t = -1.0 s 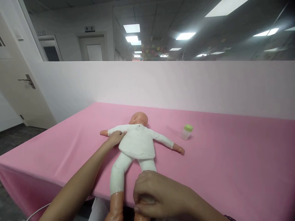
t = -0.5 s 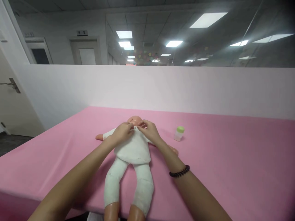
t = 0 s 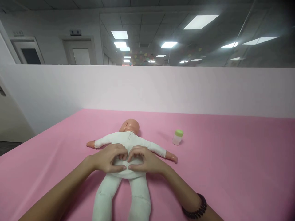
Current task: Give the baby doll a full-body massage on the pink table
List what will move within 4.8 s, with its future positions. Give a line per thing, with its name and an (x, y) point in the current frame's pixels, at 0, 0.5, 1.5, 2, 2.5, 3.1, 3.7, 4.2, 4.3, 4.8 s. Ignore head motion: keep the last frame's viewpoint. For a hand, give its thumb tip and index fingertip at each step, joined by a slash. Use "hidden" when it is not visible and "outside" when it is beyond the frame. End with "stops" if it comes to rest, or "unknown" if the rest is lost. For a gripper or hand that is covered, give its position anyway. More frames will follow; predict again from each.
left hand: (124, 169)/(124, 162) (122, 168)/(125, 168) (121, 163)/(122, 163) (125, 155)/(122, 158) (125, 157)/(124, 159) (125, 153)/(127, 149) (125, 152)/(125, 156) (125, 145)/(125, 148) (126, 147)/(126, 146) (126, 147)/(126, 152)
right hand: (129, 169)/(128, 164) (127, 169)/(127, 167) (129, 161)/(129, 164) (129, 157)/(129, 160) (131, 156)/(130, 159) (133, 153)/(131, 153) (134, 150)/(131, 154) (134, 149)/(131, 149) (132, 149)/(131, 146) (132, 148)/(131, 153)

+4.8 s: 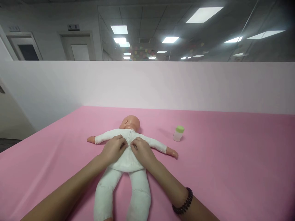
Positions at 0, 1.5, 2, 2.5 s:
left hand: (126, 144)/(126, 148) (125, 134)/(124, 138) (125, 133)/(125, 133) (127, 128)/(128, 130)
right hand: (133, 144)/(132, 149) (135, 138)/(134, 139) (133, 134)/(133, 135) (137, 129)/(136, 132)

